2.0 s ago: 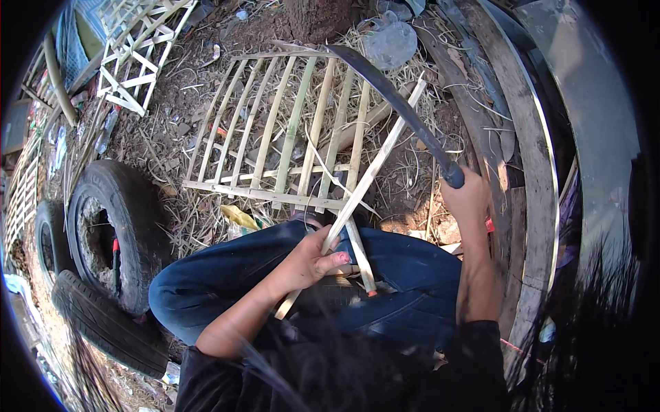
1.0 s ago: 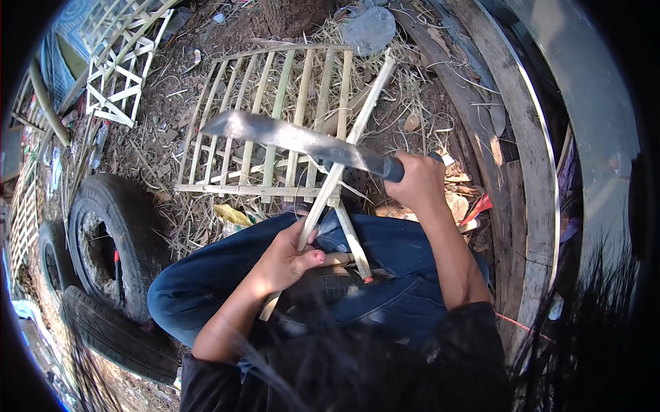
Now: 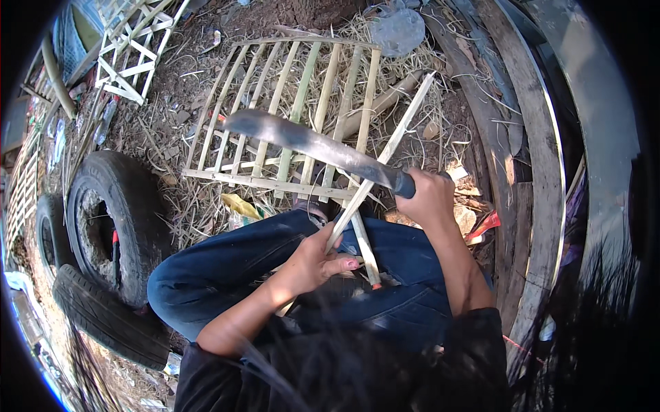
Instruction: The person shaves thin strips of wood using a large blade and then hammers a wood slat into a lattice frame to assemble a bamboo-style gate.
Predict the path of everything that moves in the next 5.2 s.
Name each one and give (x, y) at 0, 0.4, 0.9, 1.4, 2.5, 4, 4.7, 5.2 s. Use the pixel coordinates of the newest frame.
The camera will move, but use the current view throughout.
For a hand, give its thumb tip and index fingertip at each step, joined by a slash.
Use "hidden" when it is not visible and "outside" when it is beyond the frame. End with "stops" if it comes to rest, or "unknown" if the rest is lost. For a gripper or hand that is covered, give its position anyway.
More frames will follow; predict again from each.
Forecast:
machete: (325, 150) (389, 108) (461, 86) (393, 112) (445, 143) (403, 155) stops
loose bamboo slat: (363, 192) (346, 187) (358, 180) (382, 197) (286, 123) (295, 199) (302, 183) (331, 124)
left hand: (363, 263)/(345, 243) (350, 257)/(344, 226) (337, 253)/(335, 240) (333, 276)/(336, 263) (262, 205)/(227, 172) (284, 228)/(265, 199) (266, 209)/(246, 170) (290, 230)/(264, 198)
right hand: (401, 187)/(408, 178) (431, 166)/(439, 163) (471, 168)/(476, 173) (449, 177)/(456, 170) (442, 180)/(450, 188) (393, 189)/(398, 185) (389, 190)/(399, 181) (404, 160)/(411, 164)

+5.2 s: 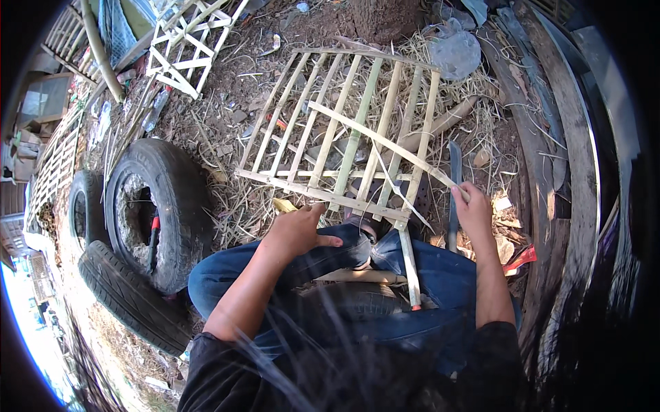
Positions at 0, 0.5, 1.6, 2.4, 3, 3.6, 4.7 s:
loose bamboo slat: (390, 144) (379, 154) (379, 152) (358, 179) (365, 164) (375, 154) (391, 151)
left hand: (342, 244)/(318, 209) (345, 246)/(321, 214) (353, 251)/(328, 222) (352, 254)/(332, 219) (348, 253)/(326, 218) (347, 251)/(326, 218) (352, 239)/(331, 201)
right hand: (456, 188)/(461, 192) (440, 195)/(446, 199) (433, 206)/(434, 209) (427, 211)/(427, 203) (432, 203)/(432, 194) (434, 198)/(436, 191) (438, 197)/(441, 193)

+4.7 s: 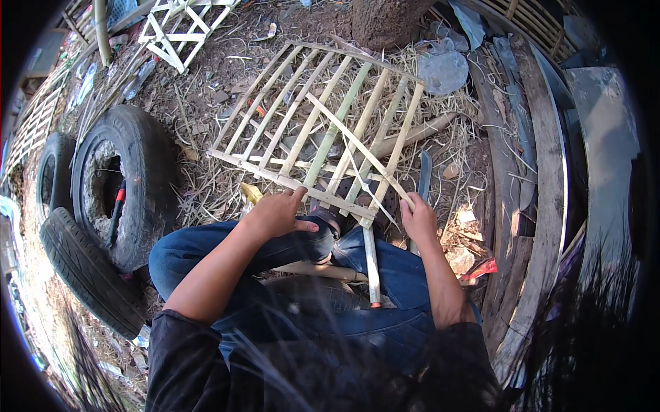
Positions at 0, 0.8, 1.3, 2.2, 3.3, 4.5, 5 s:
loose bamboo slat: (365, 151) (362, 149) (443, 103) (475, 89) (274, 67) (278, 84) (299, 91)
bamboo lattice frame: (322, 126) (319, 124) (317, 119) (232, 40) (179, 61) (280, 64) (284, 66)
left hand: (317, 230)/(300, 191) (322, 206)/(307, 166) (327, 198)/(316, 152) (58, 87)/(117, 53) (41, 148)/(94, 88) (113, 94)/(157, 66) (111, 93)/(159, 60)
right hand: (405, 201)/(408, 197) (401, 203)/(404, 200) (447, 182)/(446, 181) (461, 174)/(459, 173) (257, 177)/(251, 176) (277, 187)/(271, 187) (275, 183)/(268, 181)

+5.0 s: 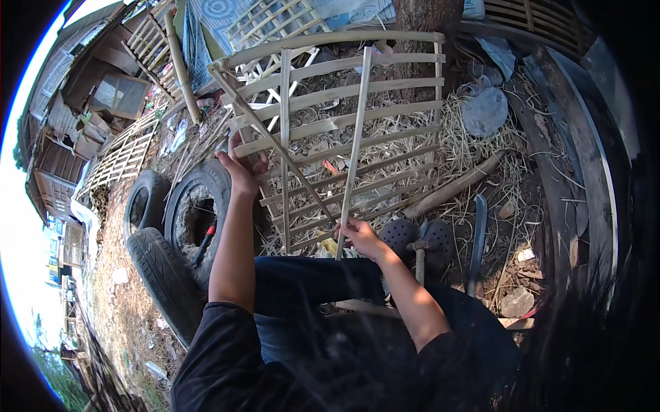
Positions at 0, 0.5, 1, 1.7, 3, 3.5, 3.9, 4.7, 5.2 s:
loose bamboo slat: (356, 151) (379, 143) (384, 153) (398, 162) (372, 148) (372, 152) (377, 155) (393, 162) (396, 156)
bamboo lattice frame: (340, 132) (345, 131) (350, 149) (349, 157) (355, 156) (355, 159) (356, 162) (353, 164) (345, 146)
left hand: (210, 149)/(243, 129) (201, 165)/(237, 142) (201, 205)/(238, 165) (198, 207)/(235, 169) (206, 214)/(240, 172) (208, 219)/(240, 174) (210, 223)/(243, 174) (205, 220)/(240, 173) (201, 196)/(233, 166)
right hand: (340, 228)/(335, 226) (343, 217)/(337, 215) (344, 219)/(339, 218) (354, 219)/(348, 218) (349, 224)/(346, 226) (347, 227)/(343, 227) (349, 228)/(344, 228) (353, 225)/(348, 225) (358, 222)/(352, 221)

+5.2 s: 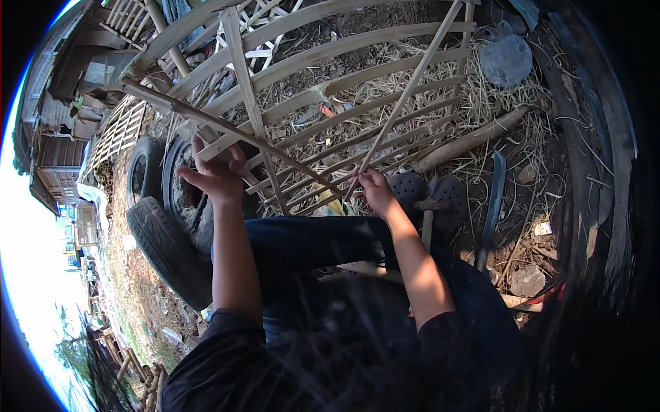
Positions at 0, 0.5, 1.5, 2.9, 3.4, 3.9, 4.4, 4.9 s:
loose bamboo slat: (403, 101) (397, 107) (371, 120) (389, 129) (393, 123) (397, 101) (365, 59) (373, 87)
bamboo lattice frame: (335, 91) (321, 93) (334, 124) (329, 123) (328, 125) (330, 115) (323, 90) (329, 102)
left hand: (167, 171)/(206, 127) (185, 107)/(224, 90) (225, 107)/(254, 109) (212, 102)/(235, 105) (219, 106)/(242, 112) (213, 109)/(236, 110) (238, 127)/(258, 127) (253, 140)/(276, 132)
right hand: (359, 175)/(352, 174) (360, 177)/(353, 175) (360, 148)/(354, 147) (390, 169)/(395, 159) (395, 157)/(400, 152) (400, 140)/(405, 132) (377, 86)/(379, 77) (385, 115)/(379, 109)

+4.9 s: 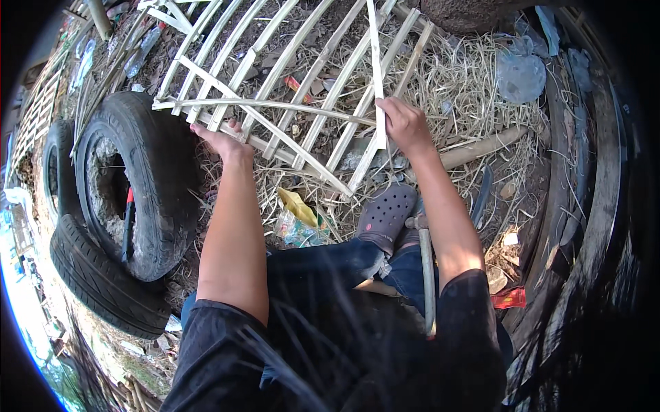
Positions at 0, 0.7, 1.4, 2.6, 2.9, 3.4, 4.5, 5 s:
bamboo lattice frame: (297, 72) (313, 93) (320, 93) stops
left hand: (186, 129)/(218, 112) (199, 140)/(227, 132) (207, 136)/(208, 162) (384, 112)/(387, 117) (381, 115)/(383, 118) (382, 108)/(382, 108) (405, 89)/(404, 82) (416, 81)/(415, 76)
right hand: (385, 110)/(381, 101) (394, 123)/(394, 109) (394, 112)/(388, 103) (397, 120)/(392, 111) (398, 124)/(394, 108) (390, 141)/(394, 142) stops

